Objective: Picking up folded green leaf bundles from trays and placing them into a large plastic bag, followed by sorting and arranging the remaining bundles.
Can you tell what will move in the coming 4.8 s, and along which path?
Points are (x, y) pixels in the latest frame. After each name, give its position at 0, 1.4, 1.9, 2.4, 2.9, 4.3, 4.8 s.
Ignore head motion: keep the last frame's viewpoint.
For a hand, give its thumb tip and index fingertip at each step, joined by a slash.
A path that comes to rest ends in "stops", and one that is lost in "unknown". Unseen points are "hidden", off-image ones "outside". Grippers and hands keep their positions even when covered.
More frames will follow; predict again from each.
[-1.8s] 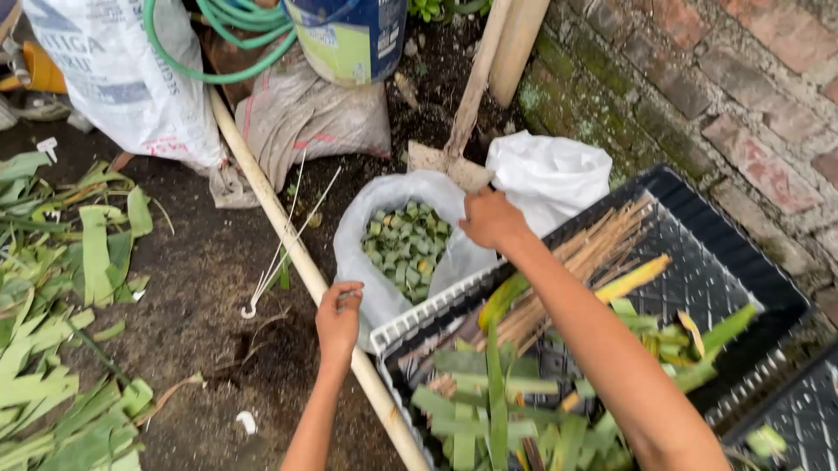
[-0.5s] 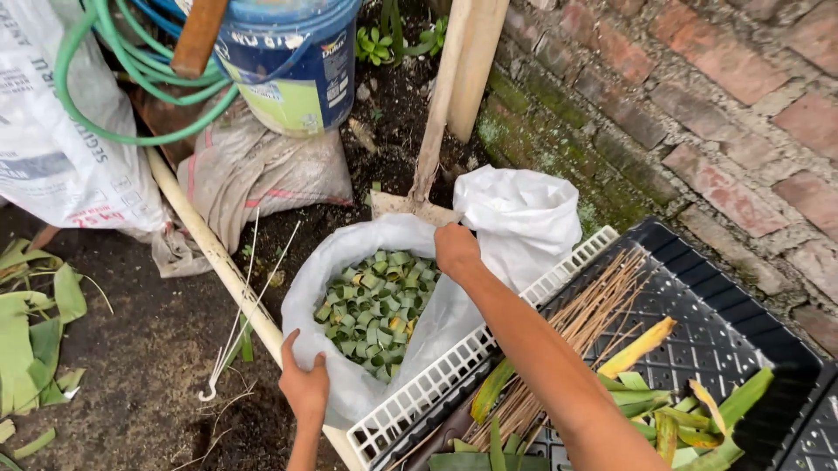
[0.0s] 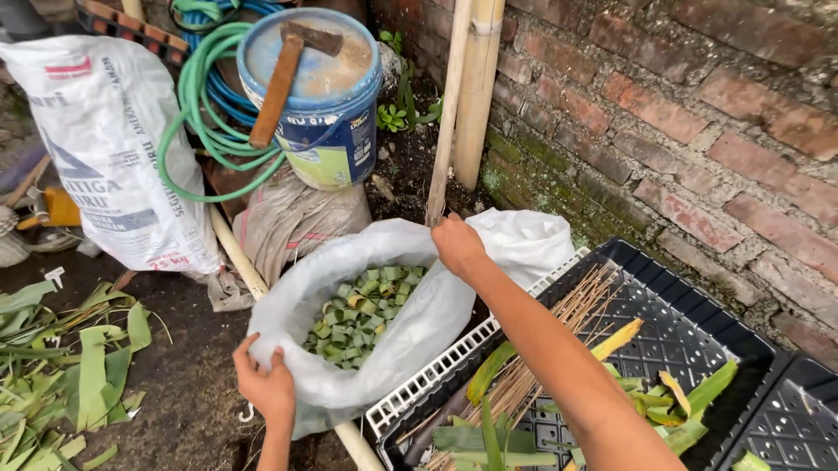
large translucent plastic bag of leaf rings: (360, 321) outside hidden outside outside stops
left hand: (277, 348)/(258, 336) outside unknown

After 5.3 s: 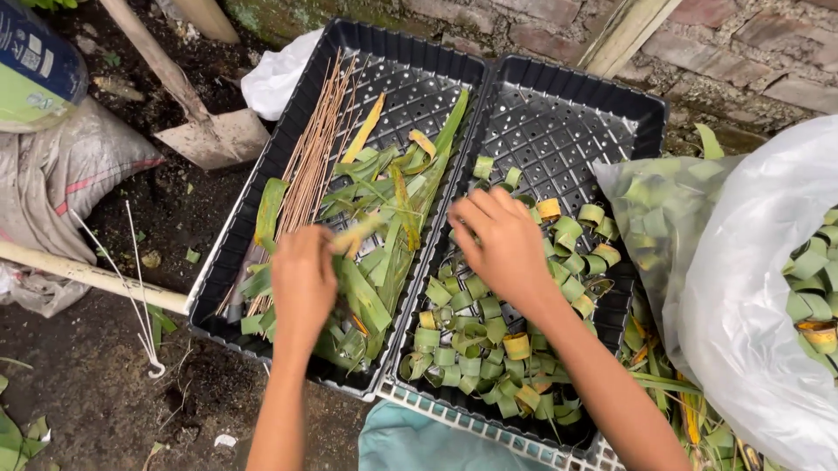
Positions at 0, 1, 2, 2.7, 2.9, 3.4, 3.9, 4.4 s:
handful of rolled leaf rings: hidden hidden (525, 271) (747, 284) outside outside hidden hidden
left hand: (325, 252)/(332, 245) (449, 328)/(457, 275) (505, 261)/(518, 237) (750, 275)/(787, 246) outside outside (629, 182)/(637, 180) (504, 213)/(504, 178)
right hand: (455, 221)/(454, 222) (526, 260)/(547, 216) (537, 253)/(525, 244) (770, 284)/(735, 248) outside outside outside (509, 253)/(559, 182)

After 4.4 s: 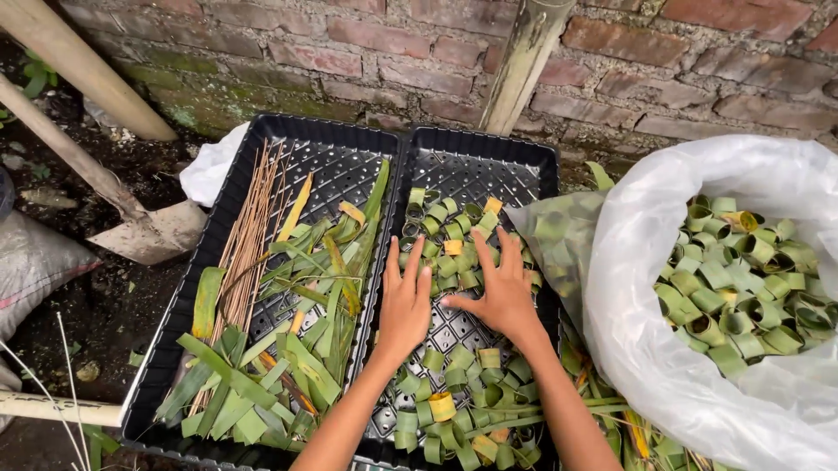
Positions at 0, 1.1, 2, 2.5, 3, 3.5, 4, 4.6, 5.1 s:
handful of rolled leaf rings: hidden (453, 297) (730, 301) (824, 304) hidden hidden hidden hidden hidden
handful of rolled leaf rings: hidden hidden hidden hidden hidden (449, 244) (431, 255) (437, 259) (573, 271)
left hand: (425, 267)/(422, 235) (435, 272)/(449, 259) (703, 233)/(741, 217) (814, 267)/(803, 263) (752, 246)/(742, 269) (435, 233)/(431, 226) (407, 242)/(419, 232) (416, 252)/(429, 241) (540, 255)/(573, 238)
right hand: (442, 301)/(473, 230) (445, 300)/(444, 283) (695, 302)/(701, 285) (833, 282)/outside (815, 277)/outside (458, 242)/(458, 220) (437, 249)/(440, 227) (448, 251)/(453, 232) (590, 281)/(592, 255)

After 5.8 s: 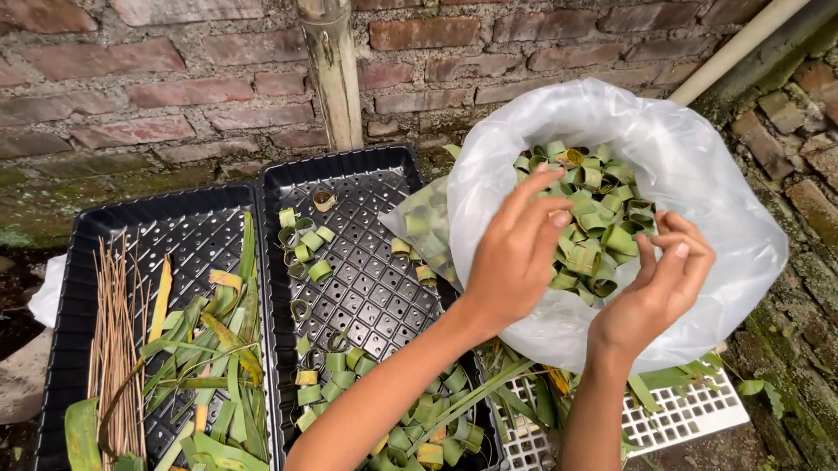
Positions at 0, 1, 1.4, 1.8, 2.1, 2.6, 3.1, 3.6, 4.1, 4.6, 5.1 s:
handful of rolled leaf rings: hidden (307, 233) (310, 268) (337, 318) (348, 331) (436, 280) (625, 227) hidden hidden hidden hidden
left hand: (560, 216)/(574, 204) (282, 224)/(285, 212) (278, 262)/(278, 250) (291, 310)/(305, 288) (303, 325)/(320, 297) (386, 271)/(418, 228) (613, 176)/(640, 172) (359, 287)/(378, 279) (397, 248)/(389, 227) (374, 306)/(377, 286) (330, 373)/(332, 348)
right hand: (683, 247)/(656, 245) (305, 215)/(306, 188) (315, 238)/(298, 233) (349, 275)/(329, 268) (366, 286)/(340, 282) (513, 262)/(469, 236) (710, 216)/(649, 185) (419, 351)/(408, 337) (399, 284)/(408, 242) (384, 326)/(384, 294) (353, 417)/(342, 352)

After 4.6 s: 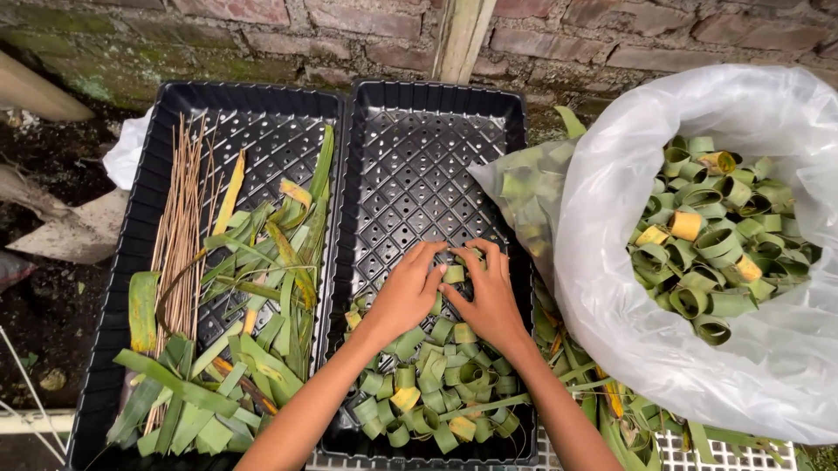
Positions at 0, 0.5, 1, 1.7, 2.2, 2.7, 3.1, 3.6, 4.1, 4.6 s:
handful of rolled leaf rings: hidden (404, 330) (390, 321) (401, 316) (740, 278) (787, 262) hidden hidden hidden hidden
handful of rolled leaf rings: hidden hidden hidden hidden hidden hidden (437, 350) (416, 330) (444, 308) (581, 294)
left hand: (442, 266)/(449, 245) (385, 322)/(389, 296) (358, 303)/(371, 276) (381, 314)/(393, 269) (745, 261)/(786, 242) (803, 235)/(813, 227) (422, 319)/(438, 294) (408, 335)/(407, 301) (440, 326)/(439, 281) (586, 339)/(591, 269)
right hand: (443, 287)/(451, 254) (394, 369)/(399, 303) (393, 303)/(389, 274) (403, 307)/(396, 277) (772, 283)/(752, 238) outside (438, 377)/(445, 300) (427, 335)/(409, 306) (461, 329)/(442, 281) (593, 346)/(594, 260)

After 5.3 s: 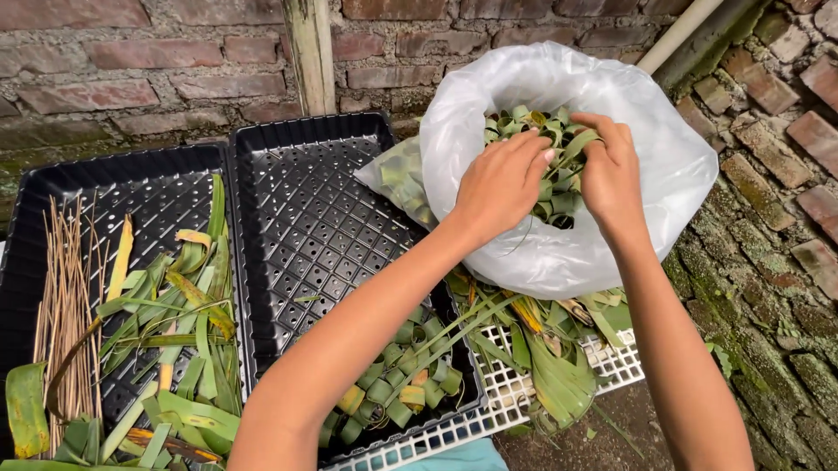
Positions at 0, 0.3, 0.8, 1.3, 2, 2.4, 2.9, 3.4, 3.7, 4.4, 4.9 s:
loose curled green leaf strip: (579, 143) (590, 125) (600, 196) hidden hidden hidden hidden hidden hidden hidden hidden
handful of rolled leaf rings: hidden hidden hidden hidden (344, 344) (325, 346) (315, 341) (500, 198) (581, 113) hidden hidden
left hand: (550, 153)/(552, 145) (550, 171)/(554, 155) (527, 175)/(529, 176) (428, 312)/(441, 304) (313, 345)/(299, 319) (319, 343)/(305, 320) (310, 332)/(305, 302) (495, 216)/(496, 168) (568, 99)/(578, 75) (308, 293)/(309, 267) (308, 384)/(305, 354)
right hand: (596, 152)/(571, 117) (614, 134)/(609, 104) (621, 142)/(613, 120) (551, 304)/(520, 298) (364, 373)/(360, 301) (344, 355)/(320, 323) (311, 344)/(301, 313) (504, 227)/(491, 192) (612, 103)/(588, 83) (543, 165)/(546, 147) (338, 432)/(309, 364)

